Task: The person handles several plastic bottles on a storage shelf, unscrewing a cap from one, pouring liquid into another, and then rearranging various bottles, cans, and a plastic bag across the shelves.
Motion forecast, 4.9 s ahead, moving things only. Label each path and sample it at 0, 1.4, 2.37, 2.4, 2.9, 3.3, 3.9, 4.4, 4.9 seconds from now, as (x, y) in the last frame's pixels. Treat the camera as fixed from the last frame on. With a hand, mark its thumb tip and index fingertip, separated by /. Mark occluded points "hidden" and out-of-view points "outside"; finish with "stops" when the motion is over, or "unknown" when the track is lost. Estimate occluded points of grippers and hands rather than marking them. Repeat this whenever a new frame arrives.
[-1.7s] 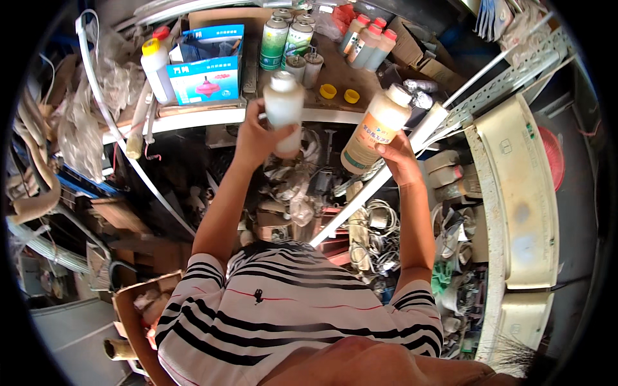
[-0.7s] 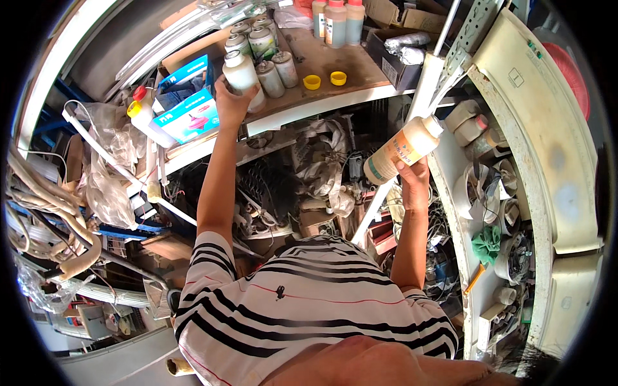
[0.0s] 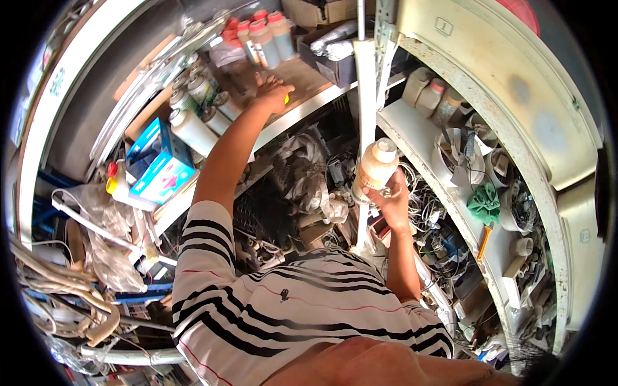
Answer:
plastic bottle with orange label: (376, 169) (318, 167) (318, 184) (318, 184) (320, 190) (313, 194) (275, 224) (251, 292) (235, 317)
yellow bottle cap: (285, 98) (301, 151) (299, 175) (299, 176) (302, 184) (297, 193) (267, 226) (252, 292) (244, 319)
left hand: (290, 104)/(291, 90) (302, 161)/(293, 143) (299, 187)/(288, 163) (299, 186)/(287, 163) (296, 190)/(293, 170) (294, 203)/(286, 182) (272, 243)/(254, 225) (260, 310)/(236, 301) (235, 328)/(237, 331)
right hand: (363, 190)/(380, 164) (329, 181)/(337, 154) (330, 198)/(333, 169) (330, 198)/(333, 169) (336, 201)/(335, 173) (329, 202)/(325, 179) (301, 219)/(282, 199) (272, 273)/(246, 269) (255, 299)/(228, 300)

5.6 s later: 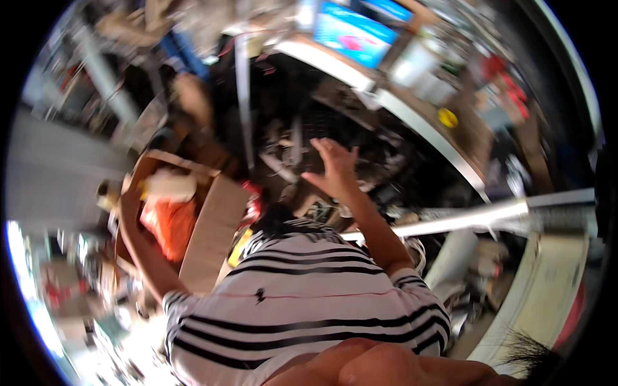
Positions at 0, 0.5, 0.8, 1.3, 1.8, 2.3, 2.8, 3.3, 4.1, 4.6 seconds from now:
white plastic bottle: (412, 64) (412, 64) (412, 64) (424, 60) stops
yellow bottle cap: (447, 118) (447, 118) (451, 118) (453, 45) (436, 37) (436, 39) (436, 43) (437, 42) (437, 41) (436, 46)
left hand: (141, 188)/(140, 188) (259, 107)/(255, 90) (360, 103)/(361, 81) (430, 76)/(408, 41) (430, 76)/(417, 47) stops
right hand: (307, 176)/(315, 141) (440, 126)/(457, 124) (439, 119)/(452, 117) (456, 65)/(456, 40) (449, 59)/(433, 37) (444, 57)/(436, 38) (428, 44)/(445, 49) (443, 58)/(429, 36) (437, 53)/(430, 34) (425, 46)/(443, 49)

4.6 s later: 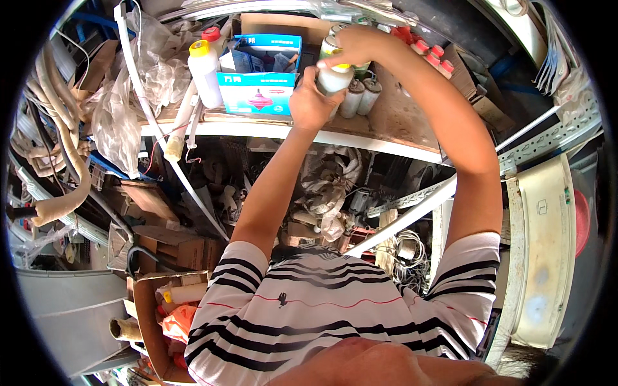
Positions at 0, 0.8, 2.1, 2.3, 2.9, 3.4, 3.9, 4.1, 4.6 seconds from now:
right hand: (329, 66)/(348, 57) (353, 64)/(333, 51) (344, 59)/(348, 44) (346, 64)/(348, 46) (332, 62)/(340, 49) (331, 62)/(340, 48) (343, 71)/(341, 52) (343, 71)/(328, 51) (334, 72)/(325, 57)

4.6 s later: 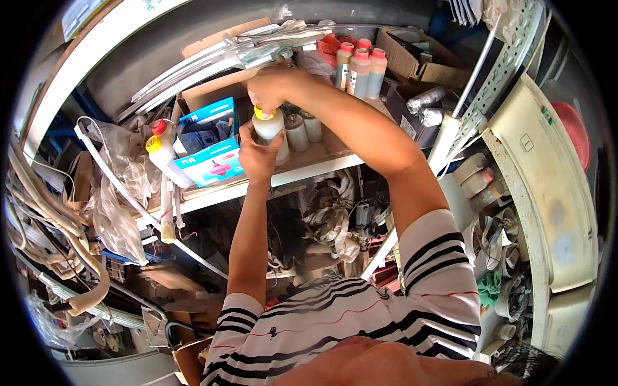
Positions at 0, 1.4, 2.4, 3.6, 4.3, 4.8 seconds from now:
red-capped bottle of dark liquid: (358, 75) (360, 80) (366, 65) (334, 79) stops
right hand: (270, 117)/(258, 106) (355, 76)/(371, 55) (396, 57)/(391, 62) (322, 66)/(344, 48) (372, 61)/(393, 56) (371, 64)/(387, 58)

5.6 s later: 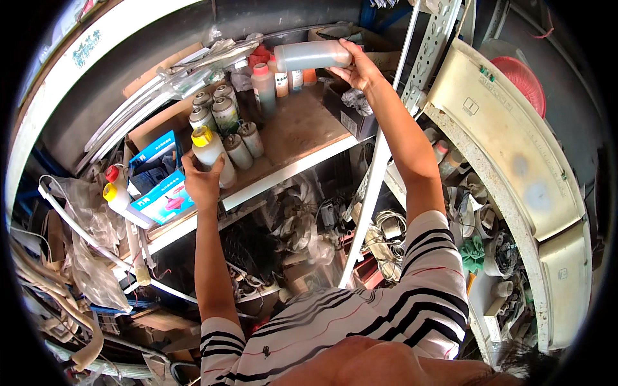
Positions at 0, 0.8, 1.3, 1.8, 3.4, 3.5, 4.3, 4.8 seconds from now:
red-capped bottle of gray liquid: (312, 56) (284, 86) stops
red-capped bottle with white and orange label: (281, 82) (281, 82) (281, 82) hidden (321, 38) (318, 41) (274, 105) (274, 101)
right hand: (340, 39)/(333, 47) (278, 79)/(293, 64) (277, 56)/(289, 53) (275, 73)/(281, 56) (348, 24)/(350, 24) (344, 26)/(350, 24) (267, 105)/(273, 74) (301, 53)/(310, 51)

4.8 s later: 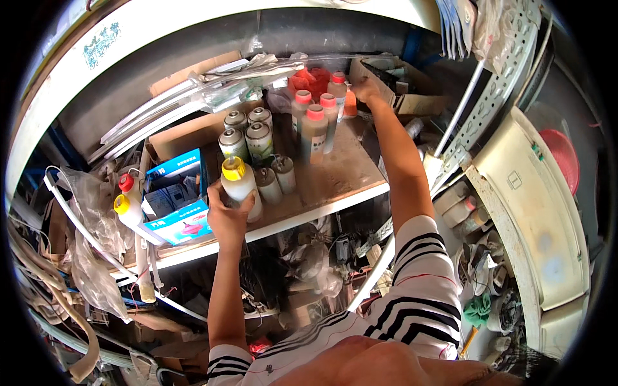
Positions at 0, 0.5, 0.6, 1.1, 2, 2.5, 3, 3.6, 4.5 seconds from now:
translucent pinkish plastic bottle: (337, 95) (332, 88) (339, 83) (396, 111) (456, 214) (436, 334) (334, 285) (275, 306) outside
red bottle cap: (338, 77) (341, 76) (348, 67) (419, 73) (442, 114) (436, 133) (341, 246) (308, 287) outside
left hand: (251, 194)/(225, 182) (252, 198)/(225, 184) (253, 198)/(226, 183) (251, 190)/(225, 179) (252, 184)/(226, 173) (251, 187)/(220, 171) (321, 278)/(300, 247) (276, 301)/(265, 288) outside
right hand: (344, 82)/(353, 81) (332, 87)/(354, 81) (336, 81)/(358, 74) (399, 78)/(397, 78) (424, 88)/(405, 93) (403, 136)/(397, 124) (327, 266)/(343, 232) (305, 282)/(310, 273) outside

